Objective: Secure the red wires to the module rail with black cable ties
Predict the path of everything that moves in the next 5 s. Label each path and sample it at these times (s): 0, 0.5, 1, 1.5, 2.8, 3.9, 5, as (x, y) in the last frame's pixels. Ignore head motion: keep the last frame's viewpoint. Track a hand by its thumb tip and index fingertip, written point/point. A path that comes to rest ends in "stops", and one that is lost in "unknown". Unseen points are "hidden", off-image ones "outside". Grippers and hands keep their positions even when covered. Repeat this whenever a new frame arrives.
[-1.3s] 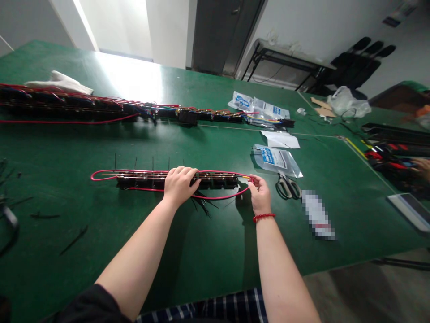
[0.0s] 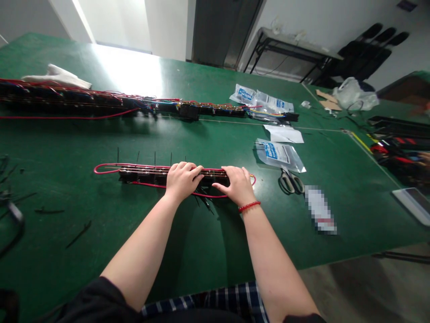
right hand: (213, 182)/(220, 168) (211, 177)/(214, 169) (212, 175)/(215, 167) (230, 177)/(232, 167) (242, 194)/(240, 196) (245, 194)/(245, 194) (248, 193)/(246, 194)

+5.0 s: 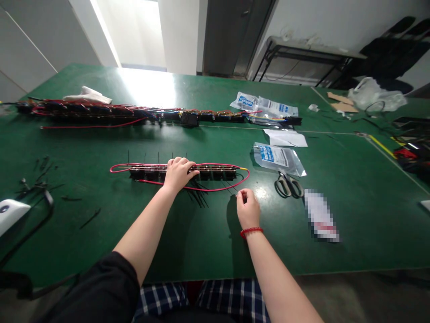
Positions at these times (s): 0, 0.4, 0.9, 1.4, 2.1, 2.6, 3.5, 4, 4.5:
black cable tie: (234, 188) (235, 190) (233, 187) (232, 186) (235, 187) (242, 186) (217, 153) (213, 162) (210, 163)
left hand: (198, 171)/(195, 166) (201, 171)/(198, 165) (201, 169)/(196, 165) (201, 169)/(198, 165) (203, 168)/(198, 166) (205, 165)/(202, 161) stops
right hand: (240, 193)/(239, 194) (240, 193)/(239, 195) (240, 193)/(239, 195) (241, 193)/(239, 195) (241, 193)/(240, 195) (247, 190)/(246, 193) (226, 159)/(225, 162) (214, 165)/(213, 166) (214, 164)/(213, 164)

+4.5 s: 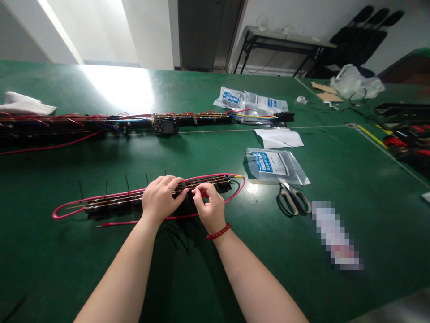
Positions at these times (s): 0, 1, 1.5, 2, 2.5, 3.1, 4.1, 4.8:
black cable tie: (191, 189) (200, 187) (196, 189) (185, 192) (184, 188) (184, 189) (184, 180) (187, 180)
right hand: (197, 191)/(195, 190) (206, 186)/(205, 185) (202, 189)/(201, 188) (189, 198)/(186, 200) (188, 197)/(183, 196) (188, 194)/(183, 193) (189, 184)/(185, 184) (192, 181)/(189, 182)

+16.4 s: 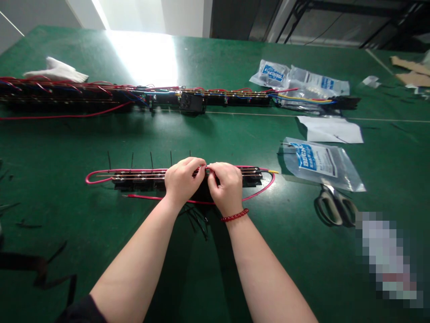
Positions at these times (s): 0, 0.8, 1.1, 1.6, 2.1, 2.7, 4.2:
left hand: (202, 165)/(204, 165) (200, 164)/(201, 164) (202, 165)/(206, 166) (204, 166)/(206, 167) (200, 171)/(205, 165) (206, 171)/(206, 164) (209, 174)/(207, 165)
right hand: (211, 172)/(205, 168) (208, 172)/(204, 169) (208, 171)/(205, 166) (208, 169)/(204, 166) (207, 165)/(205, 167) (212, 166)/(208, 166) (214, 163)/(209, 166)

